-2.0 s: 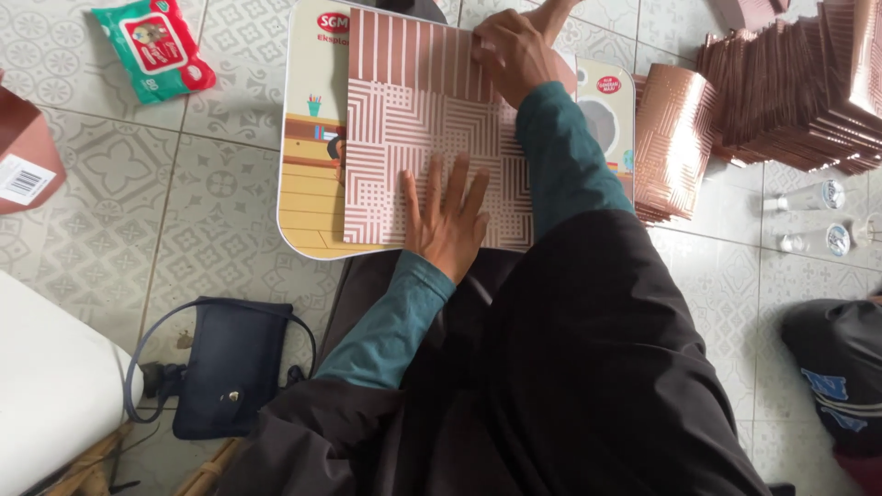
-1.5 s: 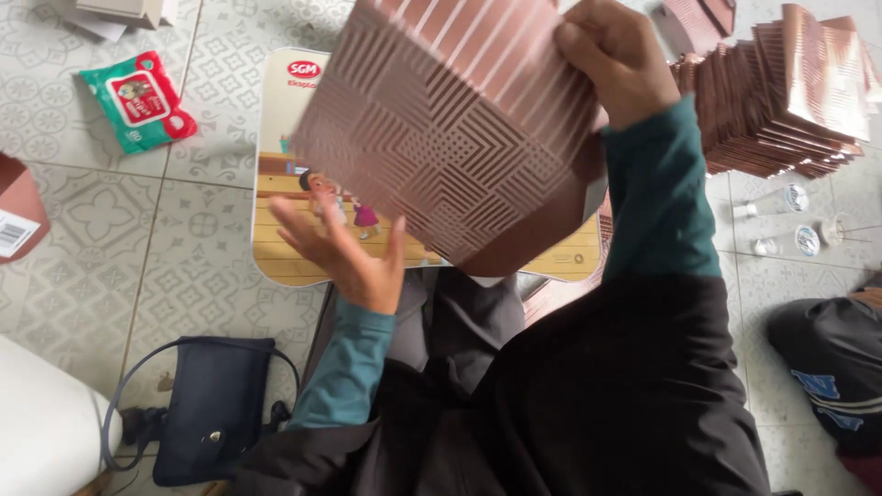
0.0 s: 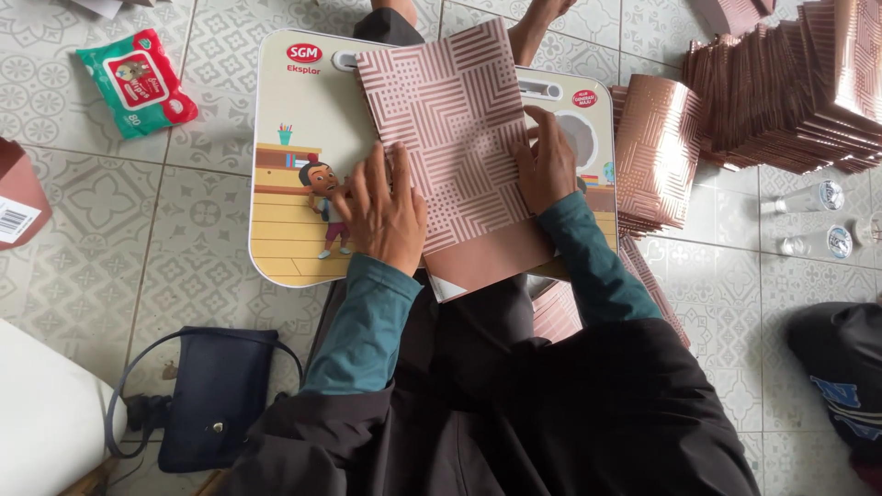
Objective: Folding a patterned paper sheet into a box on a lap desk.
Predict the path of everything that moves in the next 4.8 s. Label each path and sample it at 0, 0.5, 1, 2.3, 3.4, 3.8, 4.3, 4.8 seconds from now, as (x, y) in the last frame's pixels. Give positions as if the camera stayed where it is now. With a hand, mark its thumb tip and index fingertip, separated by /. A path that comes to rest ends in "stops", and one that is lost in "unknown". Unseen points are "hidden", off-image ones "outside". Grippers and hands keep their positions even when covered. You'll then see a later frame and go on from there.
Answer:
rose-gold patterned paper sheet: (455, 158) (457, 161) (460, 159) (468, 164) (466, 168) (464, 163) (471, 167) (452, 159)
left hand: (414, 186)/(399, 140) (409, 184)/(394, 148) (411, 194)/(400, 156) (427, 222)/(397, 157) (425, 227)/(400, 158) (425, 162)/(403, 115) (463, 135)/(438, 91) (488, 148)/(466, 99)
right hand: (519, 142)/(530, 107) (430, 128)/(393, 91) (399, 117)/(375, 86) (398, 109)/(389, 74) (442, 289)/(456, 244) (466, 277)/(458, 247) (468, 282)/(469, 273) (508, 167)/(509, 119)

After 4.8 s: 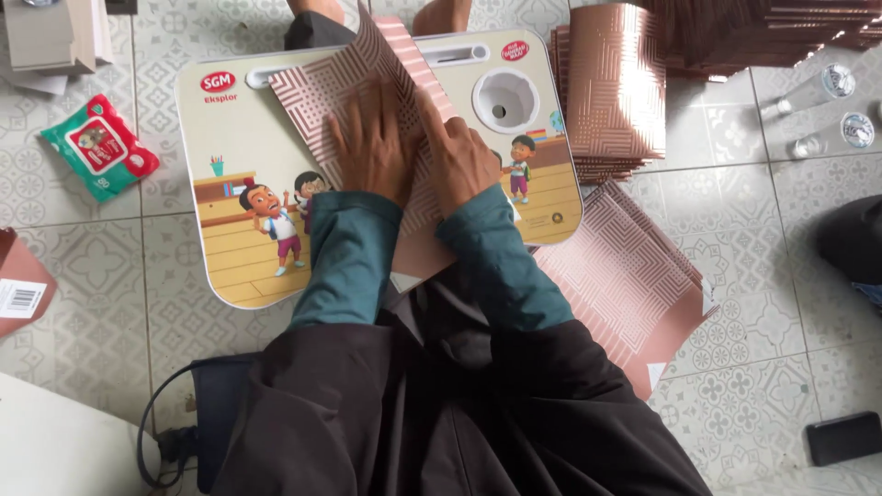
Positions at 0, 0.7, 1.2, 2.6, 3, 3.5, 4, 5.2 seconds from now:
rose-gold patterned paper sheet: (386, 145) (385, 149) (387, 150) (412, 185) (520, 459) outside (423, 447) (405, 396)
left hand: (423, 126)/(386, 82) (401, 136)/(376, 85) (402, 128)/(374, 85) (428, 162)/(417, 124) outside/(474, 438) outside/(416, 475) outside/(370, 491) (395, 471)/(391, 423)
right hand: (442, 140)/(426, 91) (407, 117)/(403, 88) (383, 54)/(379, 30) (491, 256)/(480, 243) (578, 381)/(587, 385) outside (442, 475)/(424, 443) (434, 467)/(428, 401)

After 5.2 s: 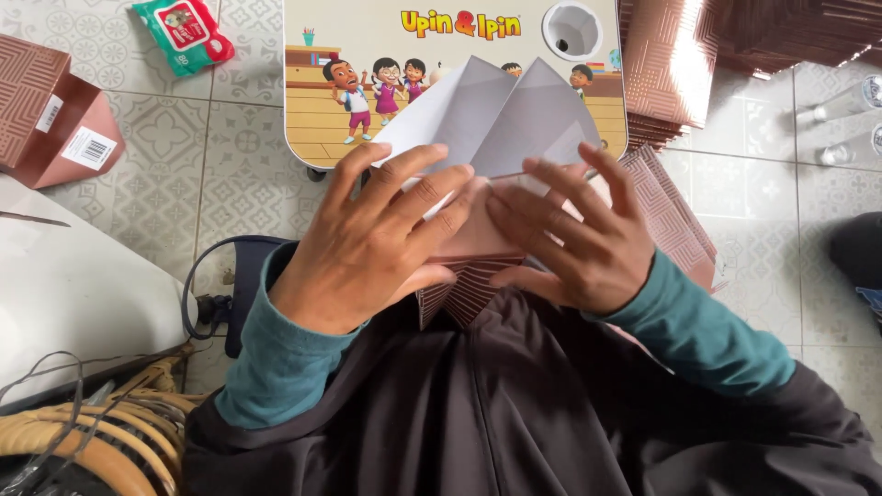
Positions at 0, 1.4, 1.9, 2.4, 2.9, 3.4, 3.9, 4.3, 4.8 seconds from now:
rose-gold patterned paper sheet: (475, 193) (481, 188) (510, 205) (506, 217) (516, 219) (528, 219) (525, 217) (525, 217) (506, 227)
left hand: (452, 271)/(468, 195) (486, 238)/(489, 236) (484, 255)/(488, 242) (481, 253)/(484, 246) (492, 269)/(490, 240) (500, 256)/(496, 259) (504, 256)/(501, 256) (505, 259)/(506, 258) (473, 238)/(470, 161)
right hand: (486, 274)/(494, 202) (529, 249)/(524, 252) (548, 244)/(545, 217) (546, 251)/(547, 233) (544, 258)/(549, 240) (541, 264)/(539, 247) (536, 263)/(541, 249) (531, 252)/(527, 251) (551, 279)/(552, 271)

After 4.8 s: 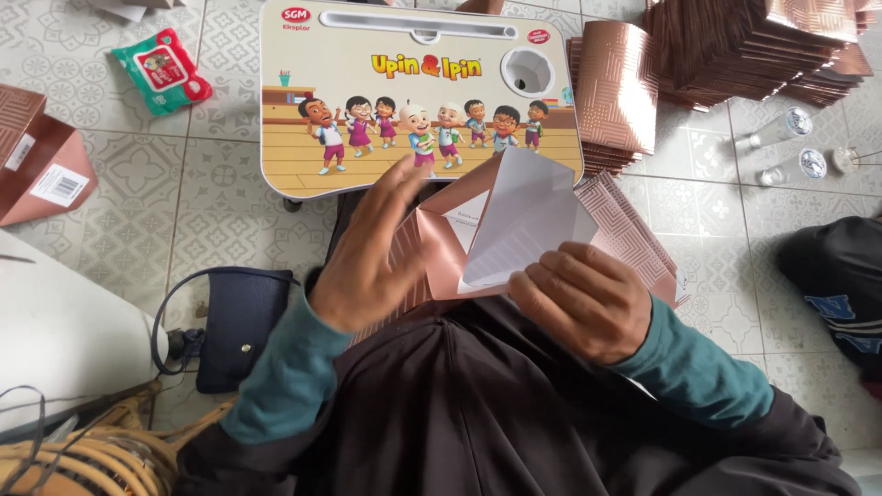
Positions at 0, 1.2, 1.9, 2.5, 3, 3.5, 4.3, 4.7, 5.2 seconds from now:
rose-gold patterned paper sheet: (475, 241) (486, 305) (533, 230) (483, 214) (486, 229) (489, 214) (479, 216) (483, 214) (472, 210)
left hand: (444, 252)/(439, 181) (445, 257)/(469, 253) (509, 322)/(482, 181) (484, 264)/(476, 268) (474, 275)/(482, 251) (477, 312)/(479, 234) (471, 283)/(457, 253) (477, 278)/(465, 264) (464, 257)/(460, 266)
right hand: (519, 287)/(519, 280) (492, 230)/(488, 239) (552, 158)/(543, 157) (519, 273)/(514, 200) (556, 292)/(513, 283) (519, 253)/(520, 233) (500, 294)/(502, 258) (508, 280)/(507, 261) (511, 262)/(507, 257)

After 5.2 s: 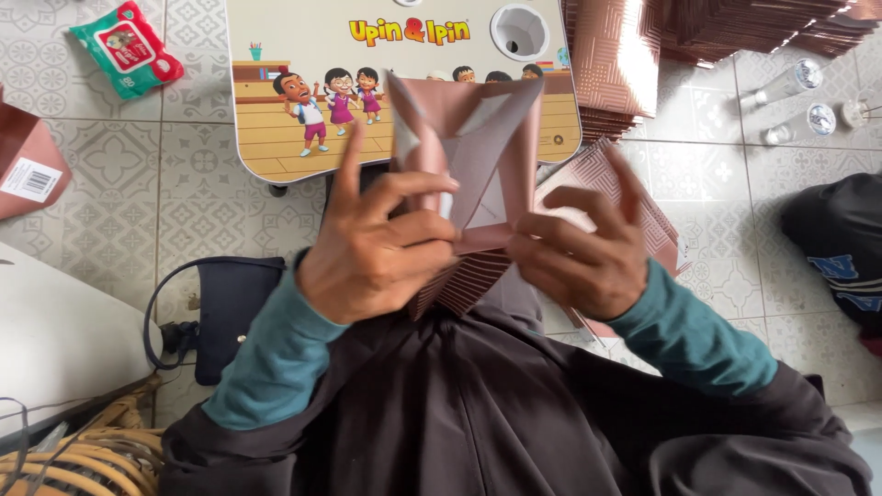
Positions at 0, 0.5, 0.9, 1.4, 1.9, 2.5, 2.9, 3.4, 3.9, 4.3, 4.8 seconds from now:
rose-gold patterned paper sheet: (466, 193) (475, 197) (446, 236) (447, 235) (455, 237) (465, 230) (479, 294) (482, 314) (476, 316) (479, 315) (431, 124)
left hand: (459, 243)/(455, 252) (471, 228)/(476, 244) (473, 261)/(468, 217) (465, 252)/(470, 250) (473, 252)/(473, 260) (416, 230)/(401, 136) (433, 271)/(461, 229) (440, 262)/(471, 247) (440, 258)/(456, 254) (431, 253)/(450, 248) (442, 278)/(314, 184)
right hand: (509, 246)/(504, 241) (515, 263)/(509, 232) (517, 237)/(522, 211) (512, 258)/(518, 241) (505, 258)/(502, 248) (535, 305)/(536, 293) (525, 272)/(527, 226) (495, 235)/(494, 227) (477, 229)/(484, 233) (515, 202)/(513, 220) (568, 136)/(567, 131)

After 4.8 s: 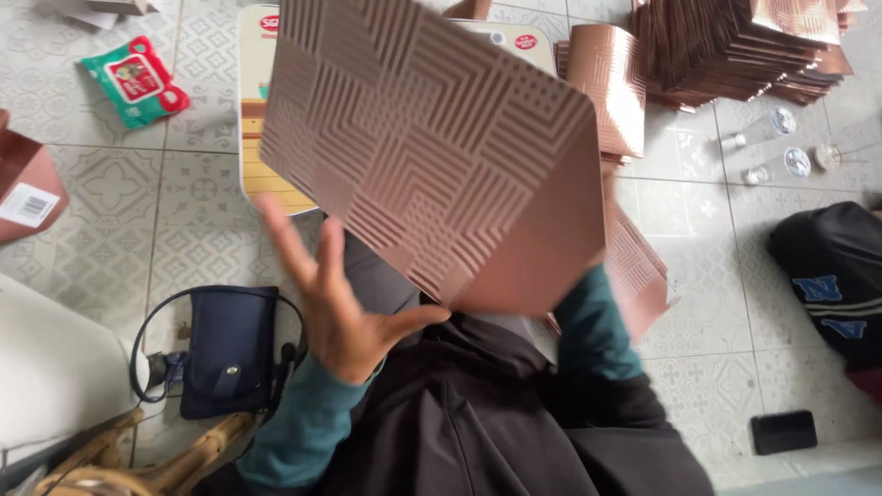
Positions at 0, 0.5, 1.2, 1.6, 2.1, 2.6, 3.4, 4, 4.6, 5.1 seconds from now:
rose-gold patterned paper sheet: (434, 158) (441, 118) (425, 106) (419, 108) (418, 110) (419, 112) (415, 105) (423, 115) stops
left hand: (448, 312)/(329, 227) (404, 186)/(398, 137) (372, 166)/(385, 142) (372, 161)/(382, 152) (387, 176)/(388, 162) (376, 157)/(374, 150) (413, 163)/(386, 130) (401, 162)/(390, 128) (407, 173)/(388, 127) (414, 176)/(400, 131)
right hand: (565, 171)/(564, 167) (514, 210)/(540, 186) (481, 153)/(475, 132) (486, 147)/(474, 138) (472, 131)/(467, 142) (486, 142)/(485, 115) (455, 155)/(458, 126) (461, 172)/(461, 136) (434, 178)/(432, 154) (417, 182)/(406, 156)

